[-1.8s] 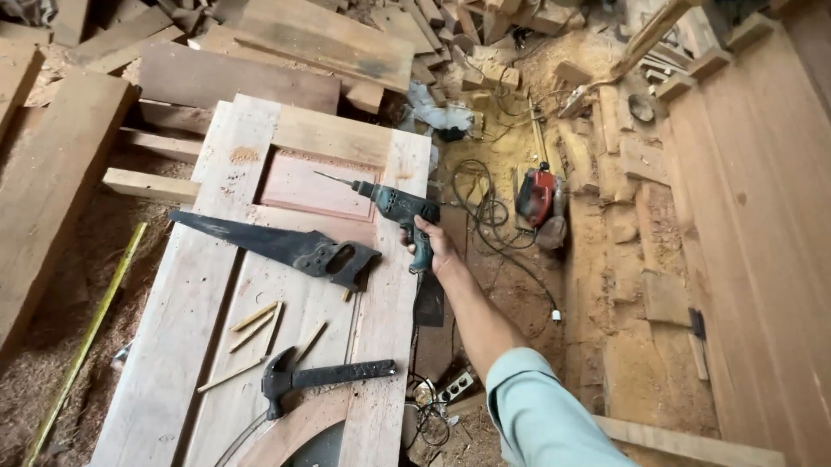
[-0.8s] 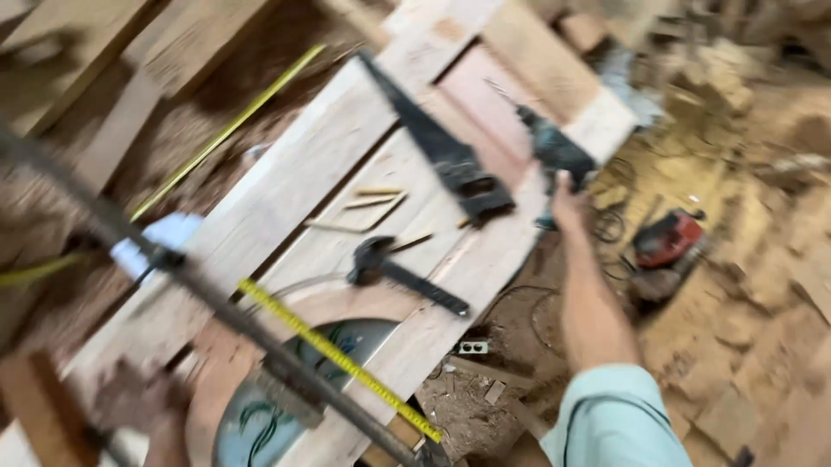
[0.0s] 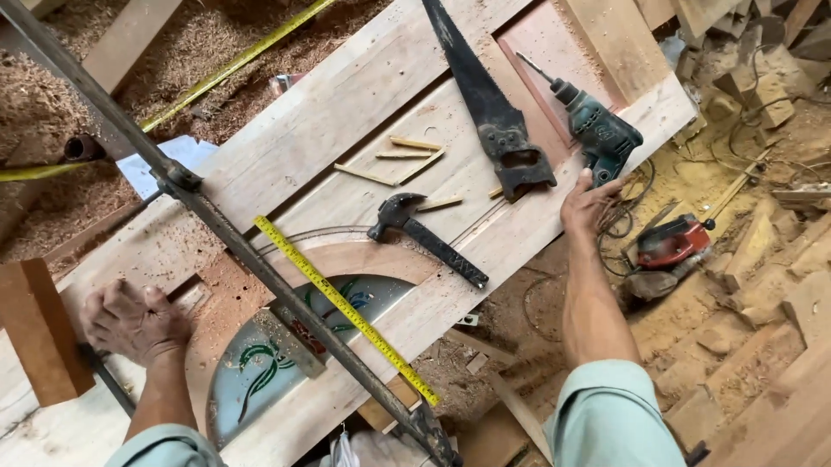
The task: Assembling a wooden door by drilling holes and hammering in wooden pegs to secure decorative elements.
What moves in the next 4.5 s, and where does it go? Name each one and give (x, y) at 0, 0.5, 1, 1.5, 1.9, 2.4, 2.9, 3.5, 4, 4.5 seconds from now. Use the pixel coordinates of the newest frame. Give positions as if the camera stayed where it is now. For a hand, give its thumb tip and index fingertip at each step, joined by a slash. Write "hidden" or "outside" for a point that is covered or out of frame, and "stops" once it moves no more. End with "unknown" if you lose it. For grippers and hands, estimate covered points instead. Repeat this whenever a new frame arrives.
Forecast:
teal electric drill: (600, 130) (598, 116) (561, 95) stops
dark hand saw: (491, 110) (491, 110) (472, 114) (461, 133) stops
wooden peg: (440, 204) (440, 204) (440, 204) (440, 204) (441, 201) (456, 219) (377, 308) (251, 464) outside outside
left hand: (151, 286)/(118, 285) (154, 290)/(117, 287) (153, 287)/(116, 285) (150, 287)/(118, 282) (159, 288)/(125, 281) (155, 290)/(123, 286) (171, 282)/(133, 272) outside outside outside
right hand: (588, 169)/(631, 176) (598, 154)/(599, 162) (568, 132)/(562, 151) (530, 155)/(548, 151) (451, 209)/(456, 195) (469, 234)/(466, 232) (390, 325)/(389, 314) outside outside (131, 433)/(146, 410)

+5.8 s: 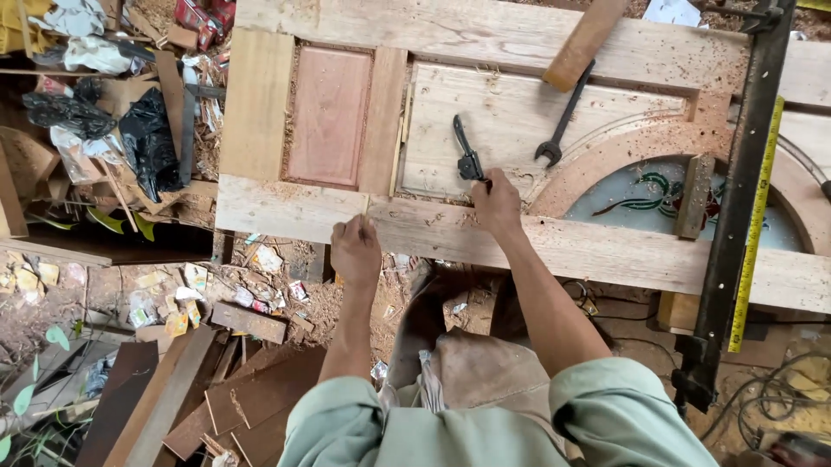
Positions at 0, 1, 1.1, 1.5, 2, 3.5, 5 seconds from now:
black claw hammer: (826, 189) (826, 189) (826, 189) (826, 189) (826, 189) outside (811, 190)
wooden peg: (395, 169) (393, 180) (393, 181) (470, 192) (577, 254) (744, 83) (743, 65)
left hand: (369, 223)/(366, 223) (384, 217)/(359, 204) (385, 215)/(355, 201) (389, 205)/(360, 190) (555, 274)/(542, 243) (746, 86)/(739, 90) (746, 70)/(740, 68)
right hand: (474, 186)/(478, 182) (418, 106)/(430, 113) (403, 133)/(408, 121) (474, 181)/(477, 166) (609, 254)/(607, 256) outside outside

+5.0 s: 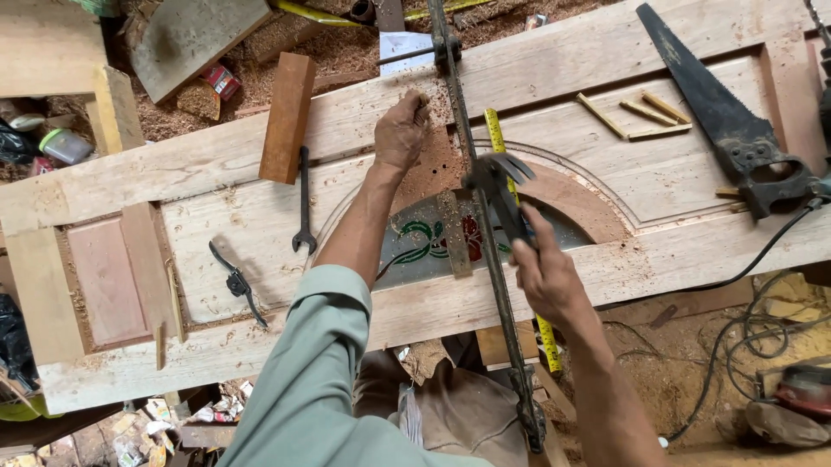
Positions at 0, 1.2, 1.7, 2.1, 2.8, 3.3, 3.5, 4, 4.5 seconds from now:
black claw hammer: (510, 208) (450, 106) (435, 109) (453, 100) (434, 86) (410, 295) (414, 357) (394, 375) (337, 393)
long wooden peg: (175, 301) (175, 301) (175, 301) (175, 301) (175, 301) (175, 301) (175, 301) (167, 292) (239, 396)
left hand: (429, 107)/(425, 106) (352, 288)/(329, 273) (351, 288)/(332, 274) (351, 287)/(334, 273) (348, 288)/(333, 276) (309, 315)/(307, 308) (196, 333)/(204, 337) (184, 331)/(182, 320) (224, 427)/(234, 406)
right hand: (522, 246)/(519, 210) (463, 143)/(458, 108) (451, 154)/(446, 119) (462, 149)/(468, 111) (438, 145)/(442, 104) (400, 321)/(408, 278) (416, 394)/(431, 355) (388, 407)/(406, 387) (303, 427)/(318, 415)

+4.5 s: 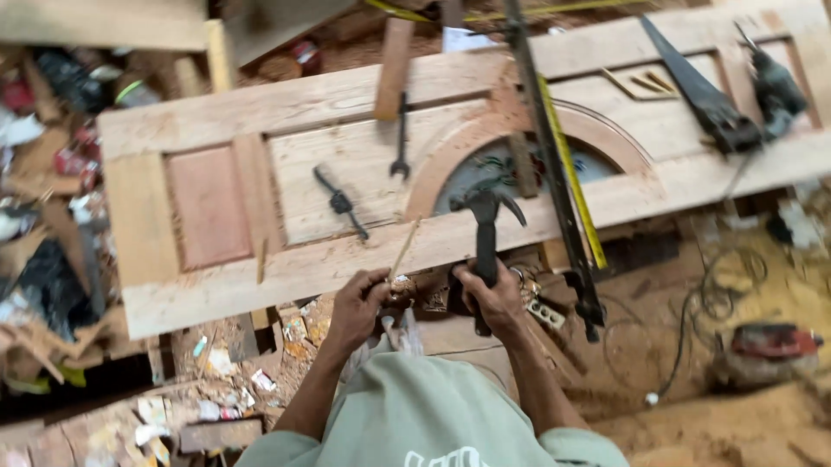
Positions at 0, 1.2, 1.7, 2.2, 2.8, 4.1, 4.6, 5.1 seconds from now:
black claw hammer: (486, 244) (571, 252) (666, 266) (672, 283) (706, 243) outside outside (814, 160)
long wooden peg: (404, 250) (542, 235) (639, 145) (658, 157) (681, 160) (665, 169) stops
left hand: (386, 281)/(389, 269) (540, 230)/(541, 224) (647, 146)/(639, 145) (660, 158)/(662, 150) (676, 171)/(675, 166) (528, 211)/(519, 185) stops
right hand: (460, 272)/(465, 268) (565, 252)/(565, 255) (660, 271)/(660, 268) (671, 282)/(665, 289) (726, 254)/(727, 241) outside outside (801, 192)/outside

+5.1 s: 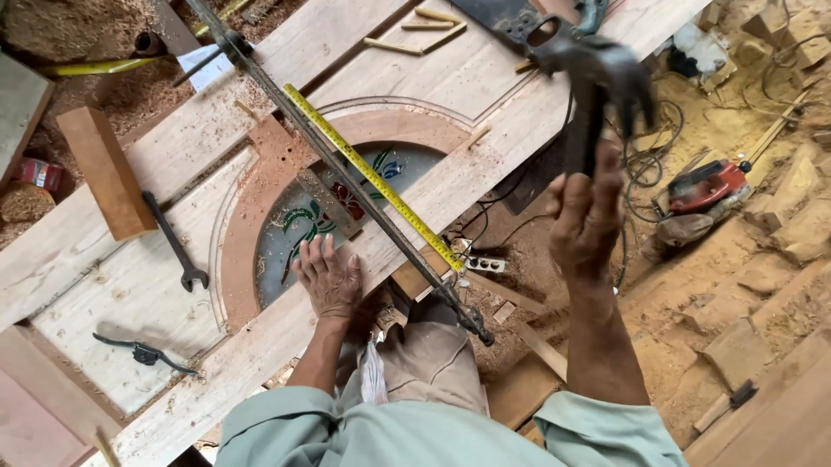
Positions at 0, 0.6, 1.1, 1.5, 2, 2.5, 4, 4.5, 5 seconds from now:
black claw hammer: (587, 114) (521, 151) (521, 155) (499, 145) stops
wooden peg: (438, 16) (438, 16) (438, 16) (438, 16) (438, 16) (438, 16) (303, 293) (185, 449) (211, 426)
left hand: (356, 257)/(328, 238) (357, 258)/(329, 238) (357, 256)/(329, 236) (357, 257)/(326, 235) (355, 248)/(324, 231) (406, 104)/(388, 83) (321, 286)/(312, 281) (193, 438)/(186, 438) (220, 434)/(227, 430)
right hand: (572, 180)/(594, 140) (534, 193)/(526, 168) (526, 182)/(531, 152) (517, 153)/(523, 139) (489, 188)/(485, 195) (494, 204)/(500, 199) (489, 185)/(483, 201) (158, 404)/(142, 373) (160, 369)/(169, 356)

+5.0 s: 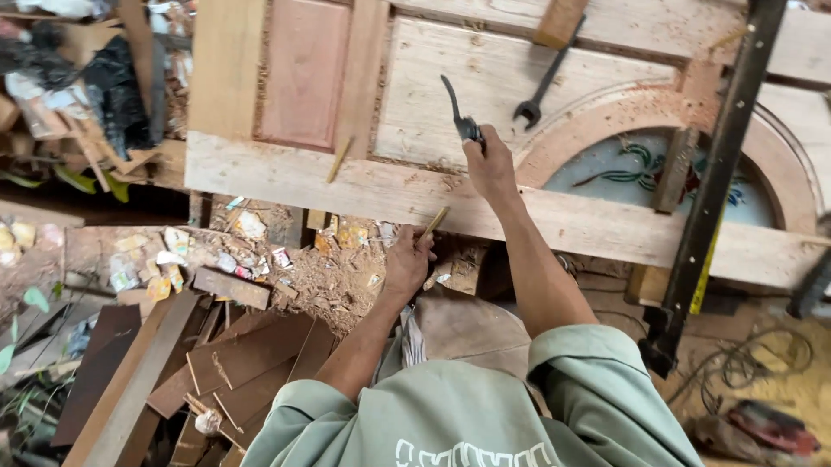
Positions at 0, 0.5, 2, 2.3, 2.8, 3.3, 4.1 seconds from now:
black metal spokeshave: (467, 128) (494, 220) (508, 207) (467, 235) (492, 214) (525, 202) (479, 231)
wooden peg: (435, 222) (470, 236) (473, 231) (479, 228) (473, 231) (476, 229) (482, 229)
left hand: (430, 234)/(428, 235) (465, 244)/(467, 246) (465, 240)/(458, 246) (461, 241)/(456, 245) (466, 242)/(459, 247) (465, 242)/(457, 248) (471, 237)/(473, 245)
right hand: (467, 145)/(470, 142) (495, 229)/(497, 216) (512, 224)/(511, 208) (473, 249)/(464, 236) (498, 230)/(494, 215) (527, 223)/(526, 209) (487, 247)/(477, 233)

